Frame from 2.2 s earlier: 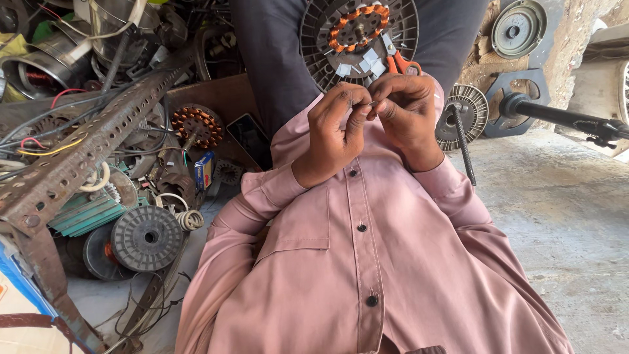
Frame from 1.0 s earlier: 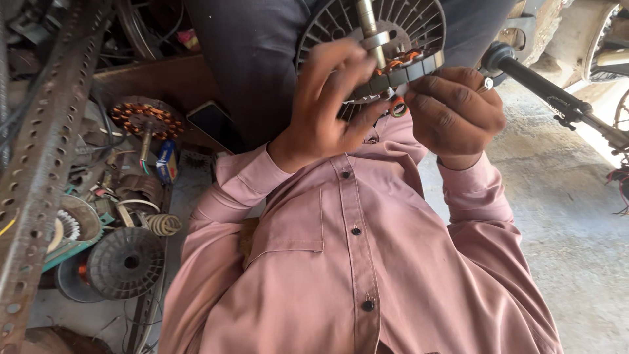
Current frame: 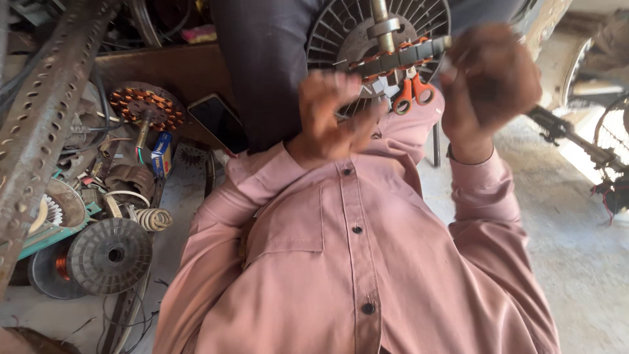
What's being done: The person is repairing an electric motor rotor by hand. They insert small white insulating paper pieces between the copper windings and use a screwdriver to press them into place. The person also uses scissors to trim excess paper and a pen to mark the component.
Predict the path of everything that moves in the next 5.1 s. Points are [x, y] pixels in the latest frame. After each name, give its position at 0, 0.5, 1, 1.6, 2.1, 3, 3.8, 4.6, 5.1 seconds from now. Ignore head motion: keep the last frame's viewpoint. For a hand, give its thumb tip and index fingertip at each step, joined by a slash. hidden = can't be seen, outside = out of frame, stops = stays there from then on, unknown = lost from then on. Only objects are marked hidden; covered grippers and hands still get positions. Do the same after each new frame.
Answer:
copper-wound motor rotor with shaft: [395, 59] [386, 105] [444, 81] [439, 74] [446, 69] [445, 68] [410, 64] [402, 62] [421, 64]
small white insulating paper piece: hidden hidden [453, 93] [446, 90] [447, 88] [449, 84] hidden [412, 83] [425, 75]
left hand: [376, 106]/[384, 99] [395, 114]/[370, 74] [428, 94]/[438, 63] [423, 86]/[423, 68] [431, 81]/[437, 62] [431, 79]/[432, 65] [418, 98]/[408, 65] [407, 87]/[406, 73] [429, 98]/[421, 63]
right hand: [430, 63]/[448, 63] [417, 150]/[426, 153] [457, 91]/[461, 102] [452, 93]/[458, 94] [452, 89]/[464, 86] [452, 92]/[462, 89] [418, 102]/[426, 95] [417, 93]/[440, 102] [439, 95]/[452, 97]

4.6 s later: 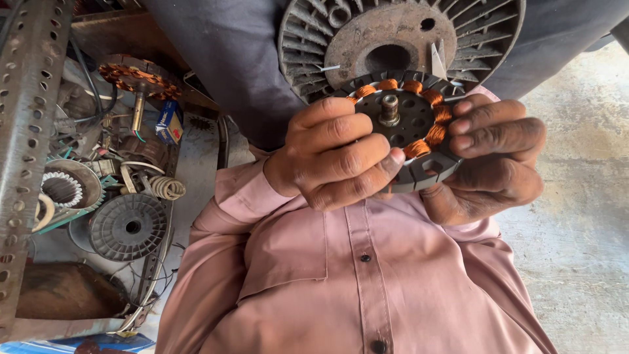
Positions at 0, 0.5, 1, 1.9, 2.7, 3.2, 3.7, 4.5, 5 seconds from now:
copper-wound motor rotor with shaft: [401, 126] [423, 146] [432, 230] [394, 167] [406, 207] [414, 178] [443, 169] [447, 178] [447, 178]
small white insulating paper piece: [408, 161] [423, 165] hidden hidden hidden hidden hidden hidden hidden
left hand: [395, 178]/[396, 158] [416, 208]/[414, 162] [415, 247]/[416, 234] [362, 150]/[354, 134] [397, 187]/[412, 143] [374, 165]/[366, 139] [395, 171]/[392, 165] [346, 192]/[338, 181] [396, 207]/[389, 196]
right hand: [414, 172]/[448, 178] [440, 187]/[462, 186] [430, 242]/[446, 250] [424, 238]/[452, 241] [416, 250]/[442, 254] [529, 222]/[499, 184] [507, 205]/[539, 168] [395, 162]/[400, 160] [409, 194]/[412, 183]

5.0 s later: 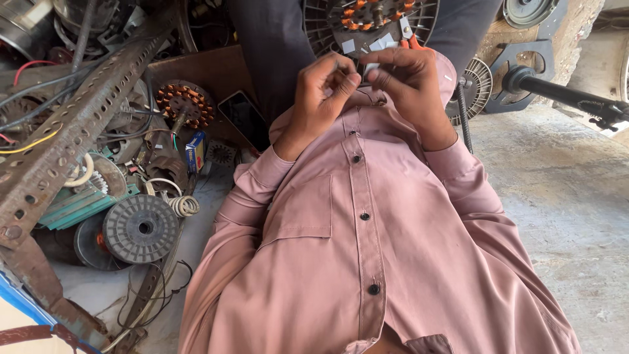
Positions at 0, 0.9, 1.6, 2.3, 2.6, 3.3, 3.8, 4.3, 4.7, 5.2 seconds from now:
copper-wound motor rotor with shaft: [374, 11] [374, 11] [374, 11] [374, 11] [374, 11] [374, 11] outside [369, 2] [370, 3] outside
small white insulating paper piece: [371, 71] [380, 92] [387, 86] [378, 80] [384, 82] [391, 73] [398, 15] [395, 6] [380, 9] [390, 1]
left hand: [358, 74]/[354, 75] [380, 90]/[379, 87] [375, 80]/[375, 83] [375, 81]/[373, 81] [380, 76]/[376, 80] [393, 76]/[385, 74] outside [351, 13]/outside [364, 14]/outside [386, 3]/outside
right hand: [367, 74]/[367, 62] [389, 94]/[385, 88] [380, 89]/[387, 81] [381, 83]/[389, 72] [389, 87]/[384, 78] [393, 79]/[398, 70] [401, 18]/[407, 15] [399, 3]/[403, 3] [383, 9]/[386, 5] outside

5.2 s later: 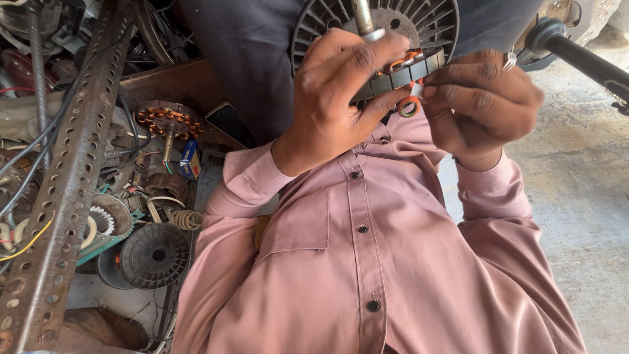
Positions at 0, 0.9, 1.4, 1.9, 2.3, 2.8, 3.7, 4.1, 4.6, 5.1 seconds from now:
blue-handled screwdriver: hidden hidden hidden hidden [584, 114] [533, 128] [483, 162] [479, 193] [429, 204] [462, 197]
left hand: [411, 94]/[399, 47] [407, 86]/[385, 71] [404, 95]/[382, 83] [407, 87]/[385, 75] [413, 86]/[397, 67] [416, 95]/[396, 77] [417, 95]/[393, 84] [416, 100]/[399, 85] [416, 104]/[402, 92] [420, 104]/[404, 88]
right hand: [420, 81]/[425, 90] [446, 73]/[448, 74] unknown

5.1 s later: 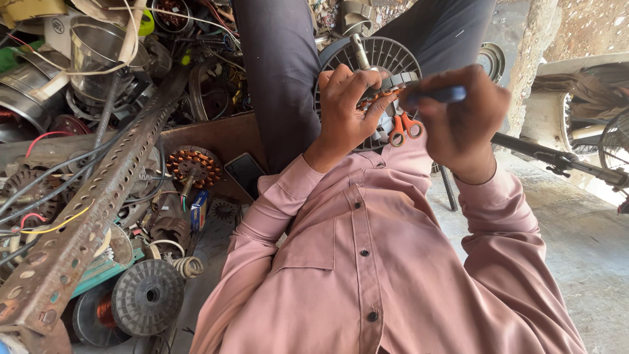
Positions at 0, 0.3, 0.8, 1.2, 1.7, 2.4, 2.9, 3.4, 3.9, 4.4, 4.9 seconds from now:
blue-handled screwdriver: [430, 95] [470, 84] [446, 77] [433, 66] [436, 121] [455, 134] [405, 89] [555, 78] [440, 79] [428, 60] [441, 81]
left hand: [396, 95]/[385, 79] [396, 92]/[385, 80] [398, 91]/[388, 74] [396, 89]/[385, 72] [386, 82]/[373, 80] [385, 88]/[369, 84] [393, 86]/[372, 77] [390, 102]/[365, 83] [353, 139]/[340, 141] [357, 143]/[345, 146] [374, 145]/[363, 145]
right hand: [424, 98]/[429, 86] [471, 88]/[472, 66] [441, 82]/[451, 67] [419, 66]/[435, 56] [475, 147]/[466, 136] [538, 114]/[484, 119] [403, 96]/[419, 76] [540, 86]/[555, 66] [438, 91]/[442, 82] [425, 89]/[432, 79] [440, 86]/[445, 81]

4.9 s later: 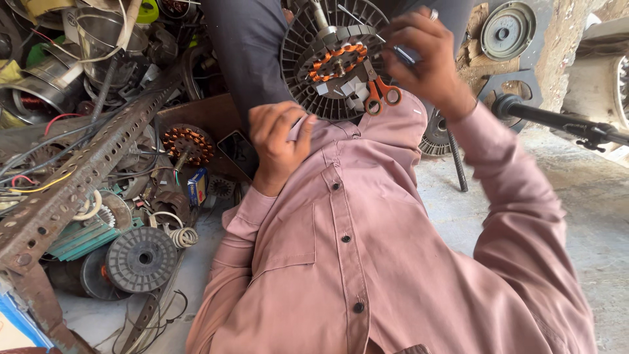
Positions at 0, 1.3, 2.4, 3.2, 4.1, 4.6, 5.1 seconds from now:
copper-wound motor rotor with shaft: [335, 55] [339, 63] [344, 60] [347, 63] [344, 69] [342, 64] [343, 59]
blue-handled screwdriver: [391, 47] [373, 33] stops
left hand: [317, 111]/[305, 112] [323, 70]/[315, 50] [337, 64]/[325, 51] [339, 69]/[332, 51] [332, 81]/[325, 59] [329, 62]/[322, 67] [328, 68]/[328, 51]
right hand: [387, 52]/[390, 47] [346, 64]/[347, 66] [347, 66]/[341, 61] [352, 73]/[337, 59] [340, 77]/[363, 74] [337, 72]/[366, 68] [334, 75]/[352, 68]

